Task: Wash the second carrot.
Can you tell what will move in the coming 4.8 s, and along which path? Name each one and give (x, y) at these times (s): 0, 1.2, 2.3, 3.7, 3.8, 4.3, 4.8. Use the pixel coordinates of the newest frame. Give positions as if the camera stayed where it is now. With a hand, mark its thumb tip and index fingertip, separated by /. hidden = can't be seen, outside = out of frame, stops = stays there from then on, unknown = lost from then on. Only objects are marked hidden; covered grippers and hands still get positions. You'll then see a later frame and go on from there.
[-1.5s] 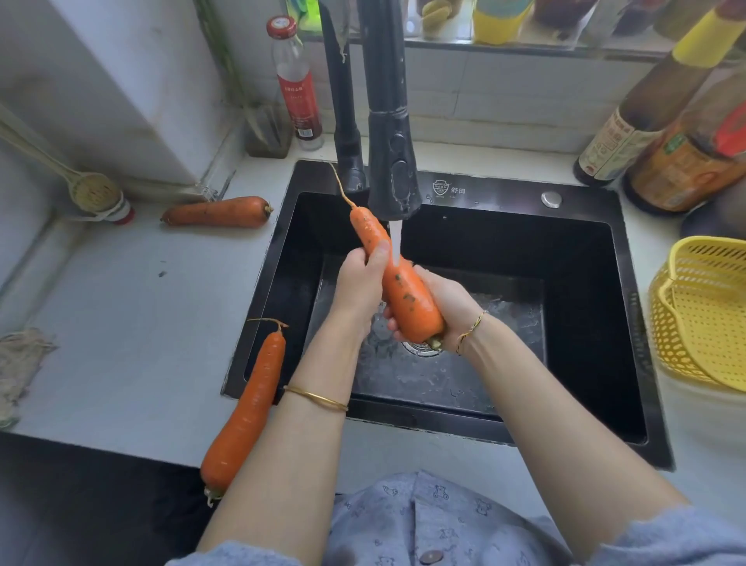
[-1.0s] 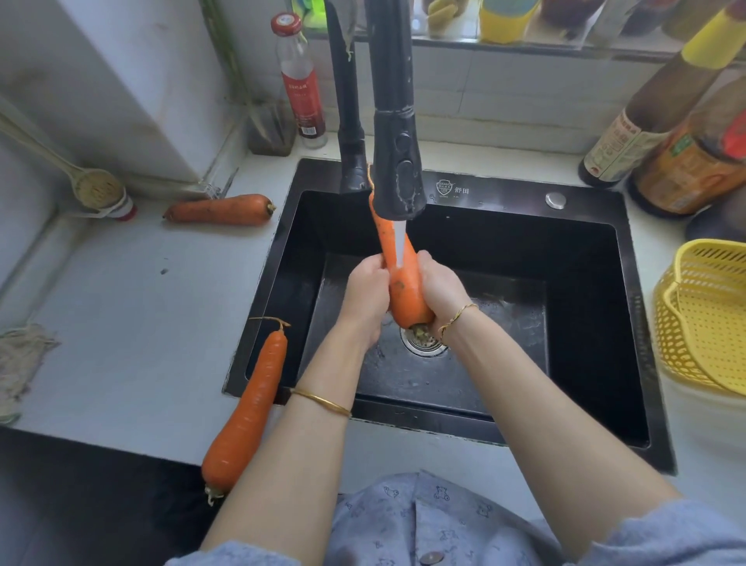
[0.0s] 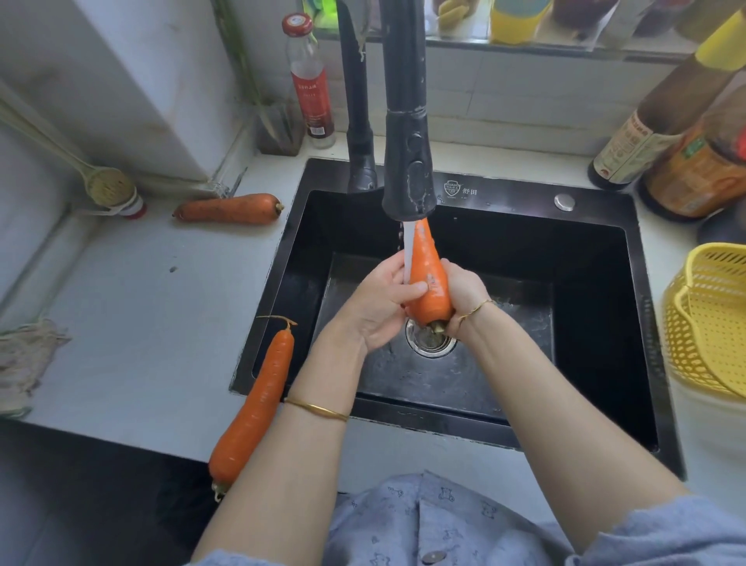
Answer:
orange carrot: (424, 266) (433, 250) (436, 262) stops
left hand: (429, 287)/(436, 259) (419, 294)/(405, 253) (423, 306)/(410, 263) stops
right hand: (432, 263)/(417, 277) (409, 276)/(397, 270) (413, 274)/(401, 270) (412, 287)/(398, 276) (410, 287)/(397, 275) (402, 285)/(388, 274) (402, 287)/(387, 273)

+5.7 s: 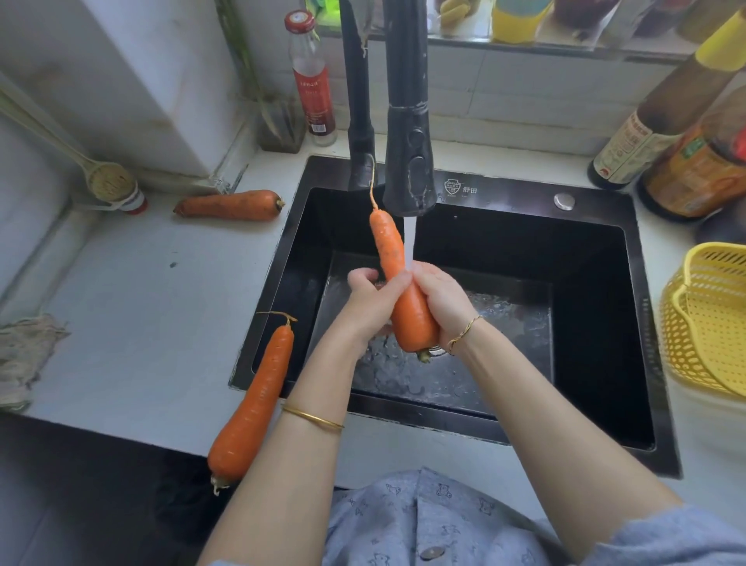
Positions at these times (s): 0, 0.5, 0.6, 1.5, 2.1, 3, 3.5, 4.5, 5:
orange carrot: (403, 288) (415, 305) (413, 311) (416, 303) (411, 303) (418, 296) (424, 295) stops
left hand: (407, 272)/(383, 274) (410, 276)/(417, 271) (409, 270)/(412, 271) (408, 259)/(415, 270) (404, 275)/(409, 276) (404, 276)/(414, 264) (403, 271)/(417, 264) (406, 263)/(413, 255) (399, 267)/(412, 257)
right hand: (406, 266)/(393, 269) (424, 265)/(411, 277) (418, 268)/(407, 273) (412, 267)/(402, 299) (416, 265)/(402, 285) (419, 259)/(409, 281) (423, 255)/(416, 289) (411, 269)/(407, 284) (411, 276)/(414, 284)

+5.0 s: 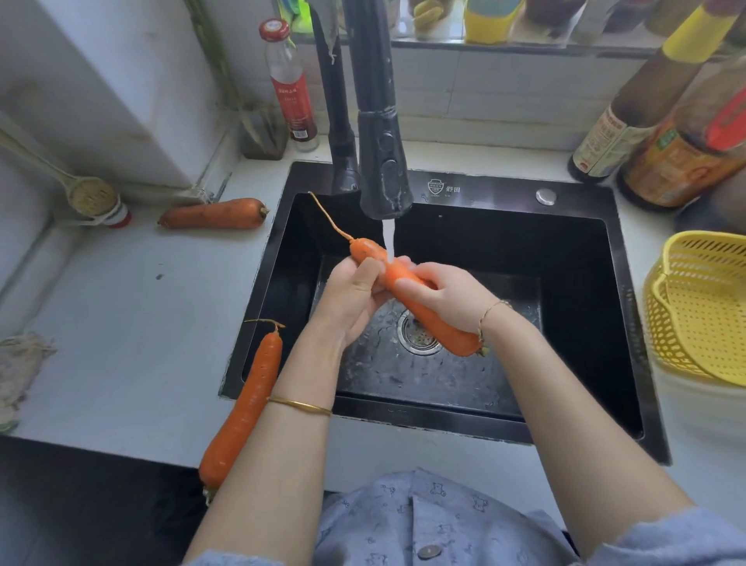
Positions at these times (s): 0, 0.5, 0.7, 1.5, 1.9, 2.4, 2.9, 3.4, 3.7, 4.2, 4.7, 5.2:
orange carrot: (414, 296) (416, 292) (416, 292) (417, 282) stops
left hand: (382, 269)/(395, 259) (388, 265)/(399, 256) (387, 263)/(399, 255) (385, 254)/(386, 247) (382, 263)/(389, 246) (381, 256)/(391, 243) (376, 251)/(389, 242) (383, 243)/(390, 238) (385, 257)/(392, 240) (389, 257)/(398, 240) (393, 256)/(396, 243) (388, 243)/(390, 238)
right hand: (394, 277)/(399, 285) (395, 277)/(402, 276) (393, 278)/(402, 279) (414, 294)/(419, 275) (411, 299)/(417, 280) (417, 299)/(419, 279) (423, 288)/(424, 261) (407, 289)/(403, 259) (413, 290)/(407, 262) (411, 292)/(407, 266) (409, 294)/(404, 264) (416, 281)/(417, 244)

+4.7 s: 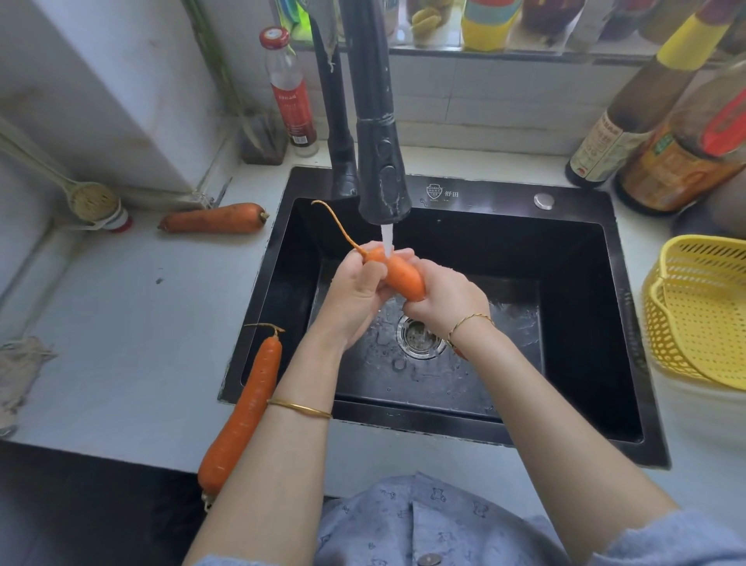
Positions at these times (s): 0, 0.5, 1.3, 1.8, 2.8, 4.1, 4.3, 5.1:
left hand: (392, 261)/(395, 247) (387, 248)/(389, 243) (388, 263)/(402, 247) (387, 255)/(390, 245) (388, 263)/(393, 245) (381, 257)/(383, 240) (387, 267)/(391, 249) (379, 246)/(379, 247)
right hand: (408, 298)/(403, 268) (415, 286)/(415, 248) (410, 292)/(419, 277) (403, 291)/(406, 275) (407, 284)/(409, 258) (389, 299)/(400, 280) (394, 297)/(400, 280) (395, 300)/(400, 279)

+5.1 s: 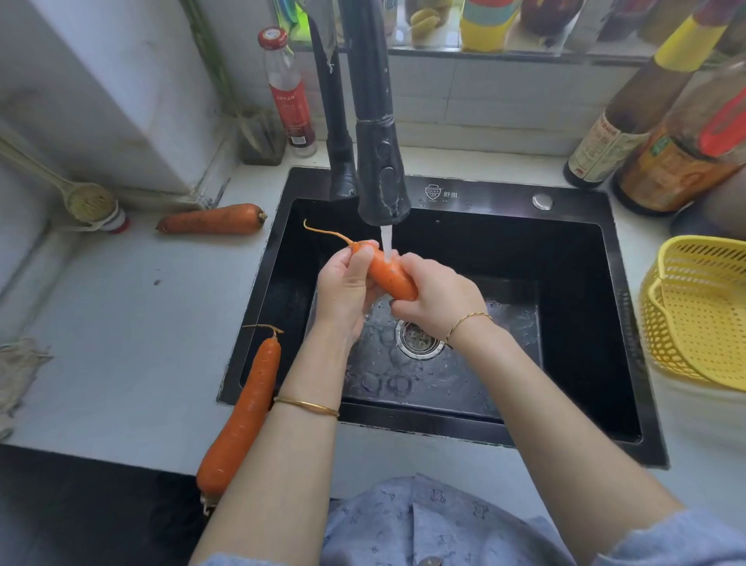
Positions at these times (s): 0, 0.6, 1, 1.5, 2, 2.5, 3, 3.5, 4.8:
orange carrot: (407, 288) (410, 291) (417, 288) (418, 286) (407, 293) (420, 306) (397, 303) (401, 297) (394, 295)
left hand: (378, 247)/(378, 248) (380, 251)/(384, 250) (383, 252)/(393, 244) (384, 246)/(395, 245) (367, 239)/(382, 249) (390, 248)/(391, 236) (352, 240)/(362, 234) (371, 231)/(375, 221) (360, 230)/(366, 222)
right hand: (395, 301)/(400, 280) (401, 300)/(398, 267) (410, 297)/(410, 263) (414, 294)/(408, 251) (402, 301)/(394, 263) (383, 281)/(394, 296) (383, 281)/(377, 285) (390, 267)/(382, 279) (388, 272)/(374, 286)

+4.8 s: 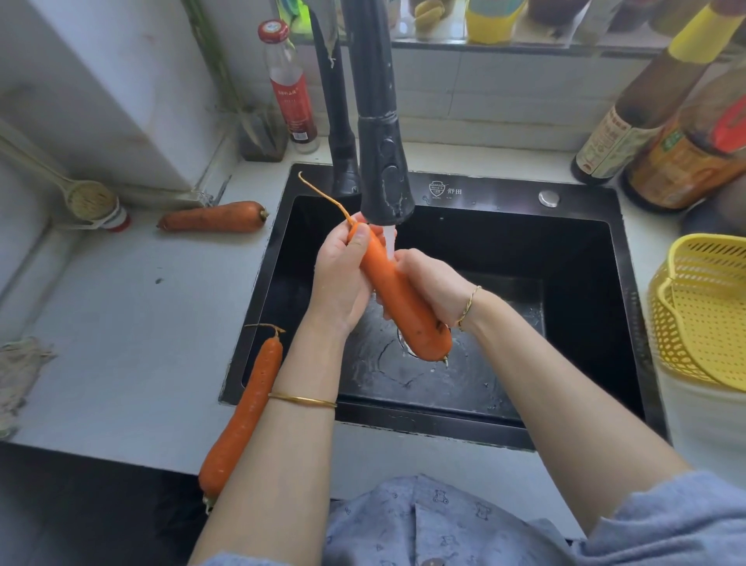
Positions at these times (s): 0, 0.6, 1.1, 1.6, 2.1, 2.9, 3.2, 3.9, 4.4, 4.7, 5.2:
orange carrot: (397, 295) (389, 298) (402, 289) (394, 291) (402, 290) (394, 292) (387, 279) (373, 259) (378, 261) (379, 262) (387, 264)
left hand: (363, 228)/(369, 220) (336, 229)/(350, 222) (355, 223)/(365, 215) (354, 222)/(361, 214) (394, 244)/(380, 219) (367, 227)/(370, 217) (370, 218)/(352, 211) (348, 208)/(313, 196) (349, 210)/(318, 200) (352, 209)/(322, 201) (374, 227)/(345, 209)
right hand: (391, 271)/(376, 286) (393, 247)/(399, 272) (391, 264)/(381, 273) (382, 276)/(381, 282) (385, 242)/(388, 283) (383, 281)/(369, 280) (383, 278)/(376, 281) (400, 280)/(368, 258) (403, 285)/(374, 261) (403, 282)/(374, 257) (410, 284)/(381, 269)

